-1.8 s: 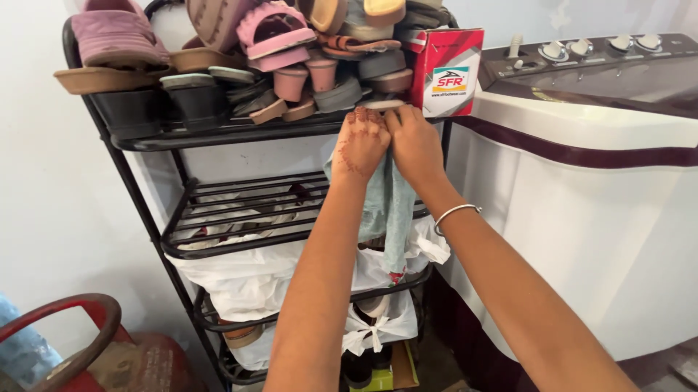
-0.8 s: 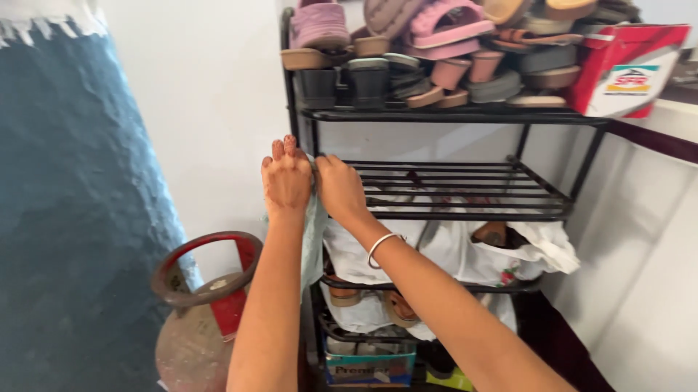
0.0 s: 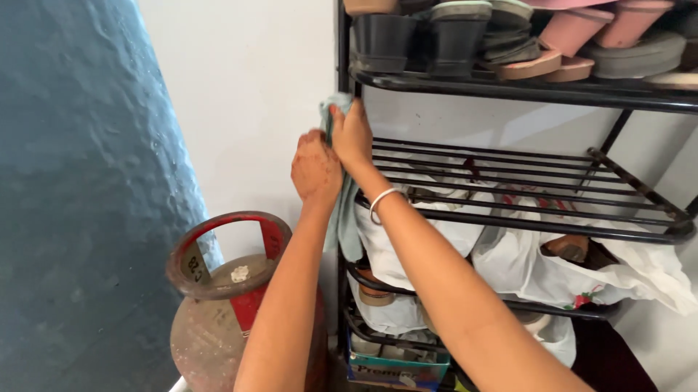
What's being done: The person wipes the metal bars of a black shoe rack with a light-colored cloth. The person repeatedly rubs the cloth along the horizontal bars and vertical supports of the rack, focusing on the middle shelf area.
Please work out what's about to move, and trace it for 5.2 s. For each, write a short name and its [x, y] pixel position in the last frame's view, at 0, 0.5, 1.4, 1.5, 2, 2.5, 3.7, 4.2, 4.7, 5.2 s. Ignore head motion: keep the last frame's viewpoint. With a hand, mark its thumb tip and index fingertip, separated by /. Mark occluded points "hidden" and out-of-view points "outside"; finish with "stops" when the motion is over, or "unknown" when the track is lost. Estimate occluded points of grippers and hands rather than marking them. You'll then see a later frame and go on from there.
light blue-green cloth: [342, 180] [346, 197] [356, 221] [360, 220] [400, 256] [412, 263] [390, 207] [379, 225] [395, 215] [373, 218]
left hand: [326, 146]/[323, 134] [343, 181]/[334, 171] [341, 192]/[339, 194] [356, 187]/[349, 188] [371, 220]/[354, 201] [383, 217]/[375, 187] [355, 171]/[354, 158] [367, 164]/[353, 149] [391, 162]/[373, 153] [363, 153]/[347, 144]
right hand: [334, 104]/[350, 99] [333, 147]/[347, 147] [341, 174]/[354, 170] [354, 163]/[369, 161] [380, 217]/[372, 195] [409, 222]/[399, 206] [388, 148]/[395, 131] [375, 193]/[372, 176] [347, 196]/[341, 183] [344, 205]/[340, 200]

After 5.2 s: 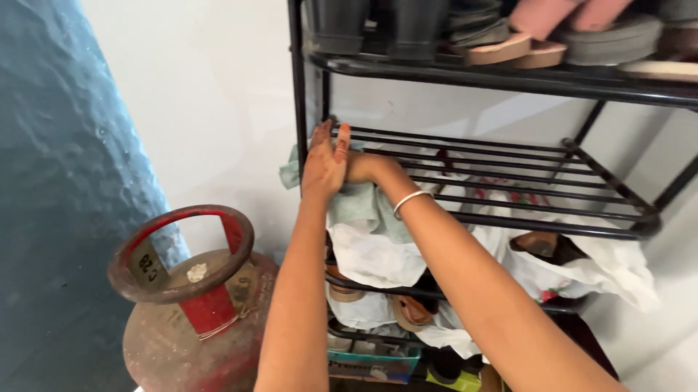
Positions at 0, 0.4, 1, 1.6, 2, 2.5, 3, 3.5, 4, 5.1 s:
light blue-green cloth: [356, 204] [372, 185] [389, 185] [540, 197] [427, 175] [517, 190] [497, 189] [436, 187] [565, 192] [577, 224]
left hand: [343, 130]/[326, 120] [360, 137]/[336, 127] [377, 151]/[349, 139] [456, 186]/[426, 176] [430, 183]/[414, 160] [428, 173]/[420, 171] [441, 187]/[421, 172] [429, 175]/[418, 161] [448, 185]/[423, 171] [457, 200]/[440, 177]
right hand: [323, 189]/[319, 183] [372, 158]/[355, 147] [379, 170]/[379, 150] [545, 180]/[555, 169] [420, 175]/[421, 162] [517, 181]/[520, 170] [499, 177]/[507, 174] [432, 182]/[429, 164] [618, 147]/[618, 159] [585, 197]/[588, 183]

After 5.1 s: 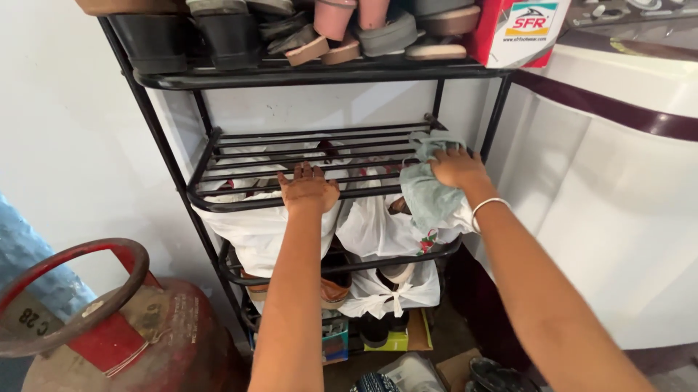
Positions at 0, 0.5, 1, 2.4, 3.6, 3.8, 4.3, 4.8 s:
light blue-green cloth: [432, 183] [348, 191] [429, 178] [423, 183] [379, 185] [357, 184] [373, 182] [393, 177]
left hand: [330, 183]/[316, 166] [330, 183]/[317, 164] [334, 183]/[320, 162] [365, 189]/[338, 174] [352, 221]/[338, 186] [339, 198]/[324, 176] [359, 180]/[335, 160] [369, 178]/[343, 161]
right hand: [430, 161]/[434, 149] [331, 174]/[331, 161] [426, 162]/[431, 150] [428, 161]/[433, 156] [372, 202]/[385, 193] [345, 203]/[326, 196] [391, 180]/[368, 169] [422, 170]/[409, 162]

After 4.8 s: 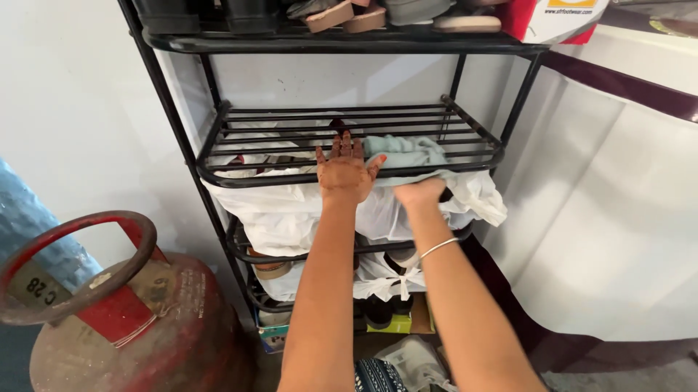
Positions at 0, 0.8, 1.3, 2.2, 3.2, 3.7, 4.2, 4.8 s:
light blue-green cloth: [406, 157] [409, 147] [390, 146] [395, 147] [346, 199] [271, 180] [329, 164] [259, 172]
left hand: [382, 157]/[355, 139] [382, 152]/[348, 124] [391, 151]/[353, 112] [391, 156]/[359, 130] [321, 195]/[330, 186] [241, 169]/[250, 159] [322, 160]/[321, 163] [216, 174]/[223, 184]
right hand: [436, 150]/[423, 141] [427, 147]/[411, 136] [395, 159]/[376, 145] [397, 156]/[379, 146] [355, 182]/[354, 176] [349, 163]/[353, 161] [355, 173]/[356, 166] [445, 149]/[450, 161]

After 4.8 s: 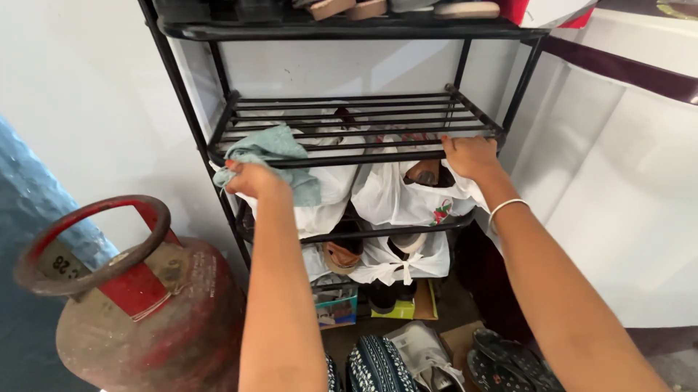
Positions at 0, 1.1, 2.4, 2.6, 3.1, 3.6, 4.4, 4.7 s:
light blue-green cloth: [268, 159] [325, 156] [415, 167] [462, 147] [504, 96] [485, 114] [480, 118] [487, 119]
left hand: [228, 158]/[235, 169] [298, 143]/[295, 158] [448, 118]/[460, 130] [515, 87]/[511, 105] [476, 114]/[465, 107] [474, 142]/[465, 122] [474, 144]/[461, 125] [469, 160]/[457, 135]
right hand: [444, 139]/[449, 151] [432, 137]/[437, 136] [446, 137]/[440, 138] [509, 114]/[515, 116] [519, 63]/[558, 43] [495, 106]/[517, 91] [492, 110]/[509, 103] [500, 116]/[519, 106]

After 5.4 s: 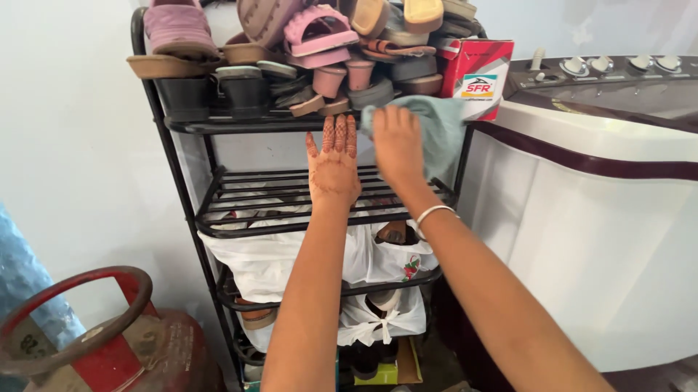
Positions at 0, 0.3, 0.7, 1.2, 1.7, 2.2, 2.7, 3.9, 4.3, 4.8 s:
light blue-green cloth: [430, 128] [412, 140] [428, 138] [432, 142] [398, 142] [421, 139] [301, 142] [269, 136] [385, 139] [439, 143]
left hand: [352, 170]/[348, 117] [356, 177]/[348, 121] [371, 183]/[353, 119] [370, 188]/[353, 121] [352, 179]/[337, 120] [265, 190]/[231, 128] [248, 193]/[237, 135] [219, 181]/[209, 133] [342, 163]/[344, 124] [400, 144]/[401, 113]
right hand: [377, 132]/[380, 111] [383, 143]/[385, 117] [380, 139]/[391, 111] [398, 148]/[406, 117] [356, 146]/[359, 114] [367, 144]/[377, 116] [260, 145]/[251, 116] [237, 150]/[223, 117] [354, 151]/[348, 121] [398, 151]/[410, 115]

